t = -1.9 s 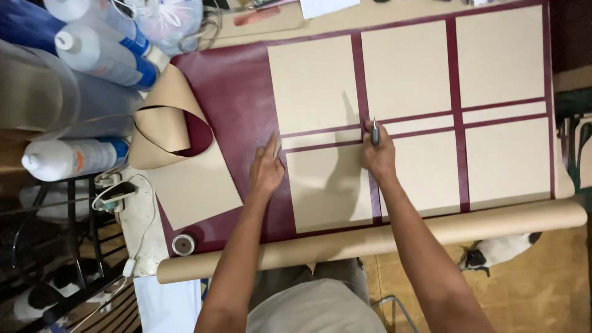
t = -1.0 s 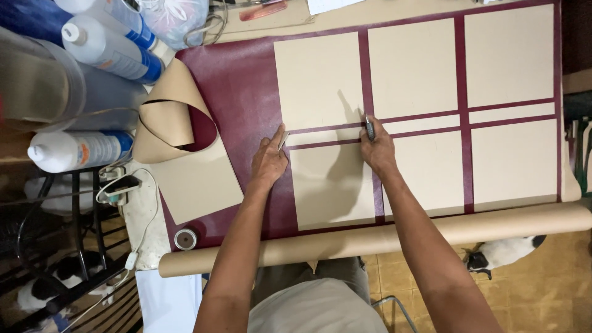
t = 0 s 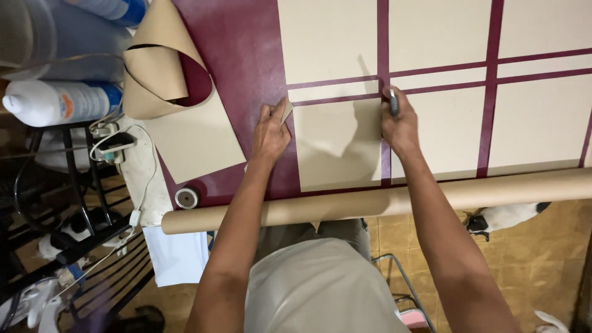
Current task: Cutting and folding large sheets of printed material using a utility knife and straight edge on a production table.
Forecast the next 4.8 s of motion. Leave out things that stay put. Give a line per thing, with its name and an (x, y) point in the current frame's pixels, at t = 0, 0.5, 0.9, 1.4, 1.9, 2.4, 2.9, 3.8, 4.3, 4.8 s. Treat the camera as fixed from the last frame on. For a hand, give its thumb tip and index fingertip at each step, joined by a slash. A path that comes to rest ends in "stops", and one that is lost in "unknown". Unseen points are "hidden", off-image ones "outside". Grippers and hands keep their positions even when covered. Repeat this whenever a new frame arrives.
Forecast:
utility knife: (393, 102) (395, 142) (391, 143) (391, 143) (391, 145) (391, 143) (396, 127) (377, 107) (469, 177) (548, 223)
narrow cardboard strip: (286, 113) (293, 161) (292, 163) (290, 162) (288, 158) (289, 158) (286, 137) (289, 122) (279, 186) (270, 245)
roll of maroon material with tan backing: (379, 202) (379, 202) (379, 202) (379, 202) (379, 202) (379, 202) (379, 202) (379, 202) (379, 202) (394, 208)
left hand: (280, 123)/(287, 99) (300, 184)/(297, 148) (298, 185)/(296, 150) (297, 181)/(295, 145) (296, 176)/(294, 142) (297, 176)/(294, 141) (288, 145)/(286, 116) (286, 134)/(287, 104) (315, 207)/(305, 180) (302, 227)/(312, 198)
right hand: (386, 105)/(386, 89) (387, 152)/(387, 146) (386, 153)/(385, 147) (385, 153)/(384, 147) (384, 155)/(384, 149) (385, 151)/(384, 146) (388, 129)/(387, 123) (378, 117)/(377, 102) (462, 185)/(467, 175) (539, 216)/(534, 210)

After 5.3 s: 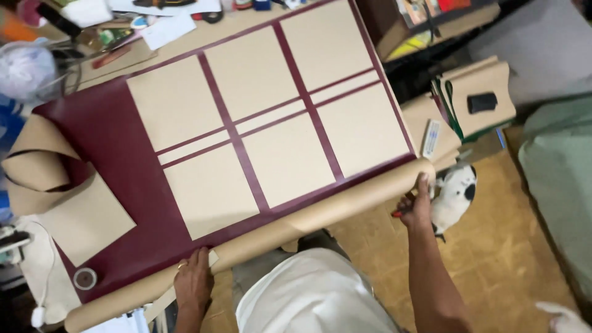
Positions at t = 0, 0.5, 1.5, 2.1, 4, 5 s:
utility knife: (405, 210) (400, 202) (394, 215) (337, 238) (302, 221) (363, 254)
narrow cardboard strip: (165, 300) (164, 297) (168, 307) (152, 290) hidden (156, 298)
roll of maroon material with tan backing: (273, 234) (281, 230) (295, 234) (274, 241) hidden hidden
left hand: (200, 269)/(205, 253) (203, 270)/(205, 254) (207, 281)/(207, 260) (200, 284)/(198, 268) unknown
right hand: (426, 173)/(413, 182) (404, 172)/(407, 174) (413, 188)/(403, 202) (364, 216)/(343, 218) (316, 206)/(304, 210) (363, 256)/(358, 263)

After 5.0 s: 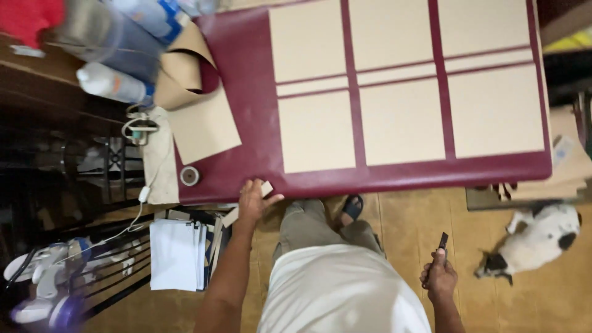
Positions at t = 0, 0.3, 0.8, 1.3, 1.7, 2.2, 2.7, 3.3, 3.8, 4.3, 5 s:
utility knife: (441, 248) (425, 215) (305, 119) (262, 18) (259, 8) (263, 14) (262, 15) (259, 27) (264, 46) (266, 65) (266, 67)
narrow cardboard strip: (233, 215) (223, 209) (243, 31) (243, 2) (243, 1) outside outside outside outside (249, 6) (246, 58)
left hand: (282, 196)/(263, 185) (276, 185)/(261, 177) (243, 29)/(247, 39) outside/(244, 14) outside/(245, 14) outside/(244, 11) outside/(244, 11) outside/(244, 9) outside/(245, 10) (256, 2)/(247, 8) (256, 71)/(247, 70)
right hand: (441, 250)/(431, 256) (423, 217)/(413, 224) (298, 122)/(308, 118) (261, 27)/(267, 22) (258, 16)/(266, 9) (262, 25)/(270, 18) (261, 26)/(269, 27) (258, 36)/(263, 31) (262, 56)/(268, 49) (265, 73)/(272, 67) (263, 75)/(270, 71)

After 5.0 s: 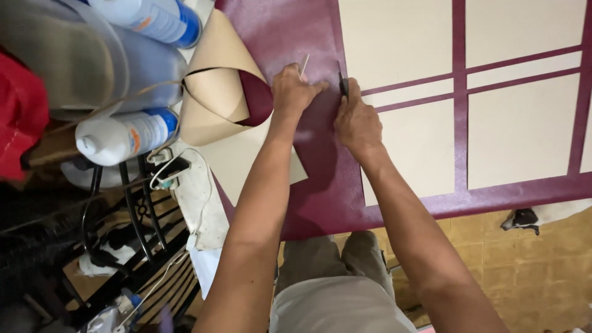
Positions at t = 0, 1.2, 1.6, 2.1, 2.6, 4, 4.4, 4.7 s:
utility knife: (343, 84) (354, 155) (351, 156) (355, 182) (361, 208) (369, 227) (378, 231) (381, 216)
narrow cardboard strip: (304, 66) (311, 68) (324, 154) (322, 152) (324, 146) (324, 146) (332, 174) (325, 217)
left hand: (323, 85)/(306, 81) (322, 87)/(311, 85) (339, 173)/(323, 162) (339, 171)/(322, 157) (346, 168)/(318, 150) (346, 166)/(321, 157) (337, 187)/(333, 181) (347, 224)/(329, 221)
right hand: (344, 99)/(347, 87) (356, 170)/(360, 151) (352, 169)/(356, 152) (357, 196)/(360, 179) (363, 222)/(365, 205) (369, 249)/(376, 230) (388, 242)/(382, 227) (399, 226)/(382, 216)

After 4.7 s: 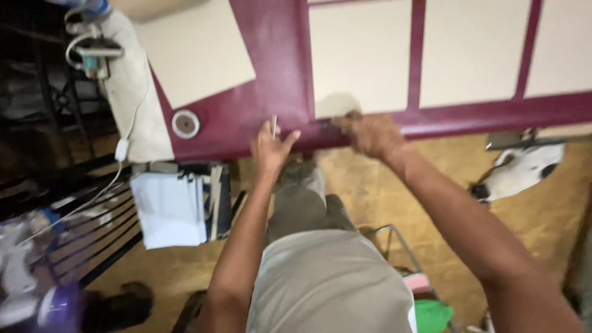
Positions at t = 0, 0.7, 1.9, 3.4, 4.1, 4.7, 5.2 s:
utility knife: (331, 123) (335, 124) (348, 126) (451, 113) (487, 110) (526, 105) (552, 102)
narrow cardboard strip: (274, 125) (283, 124) (292, 140) (286, 140) stops
left hand: (296, 133)/(278, 132) (310, 136)/(283, 127) (316, 131)/(303, 141) (310, 130)/(296, 140) (307, 130)/(293, 142) stops
right hand: (348, 132)/(333, 124) (349, 138)/(338, 119) (363, 128)/(354, 117) (464, 118)/(452, 108) (503, 116)/(488, 106) (546, 114)/(524, 102) (588, 115)/(554, 100)

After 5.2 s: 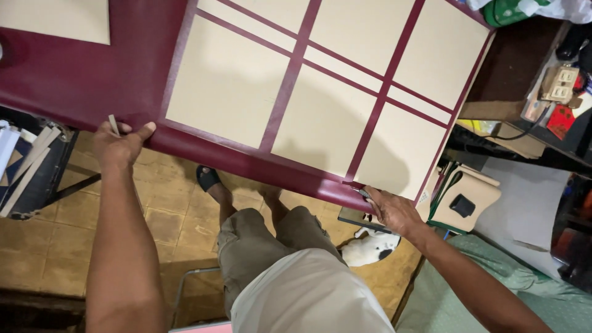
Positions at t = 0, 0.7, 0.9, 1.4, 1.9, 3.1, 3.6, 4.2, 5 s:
utility knife: (364, 193) (384, 201) (392, 204) (404, 207) (420, 210) (426, 282) (425, 64) outside outside
narrow cardboard strip: (114, 126) (111, 128) (110, 129) (107, 130) (124, 189) (202, 59) outside outside outside
left hand: (153, 126)/(128, 133) (149, 127)/(125, 135) (148, 125)/(125, 135) (146, 125)/(123, 136) (140, 123)/(118, 136) (209, 66)/(199, 49) outside outside outside
right hand: (380, 213)/(365, 192) (399, 217)/(385, 197) (408, 219)/(392, 198) (417, 220)/(406, 203) (448, 231)/(427, 212) (421, 289)/(432, 269) (421, 71)/(429, 59) (419, 10)/outside (416, 10)/outside

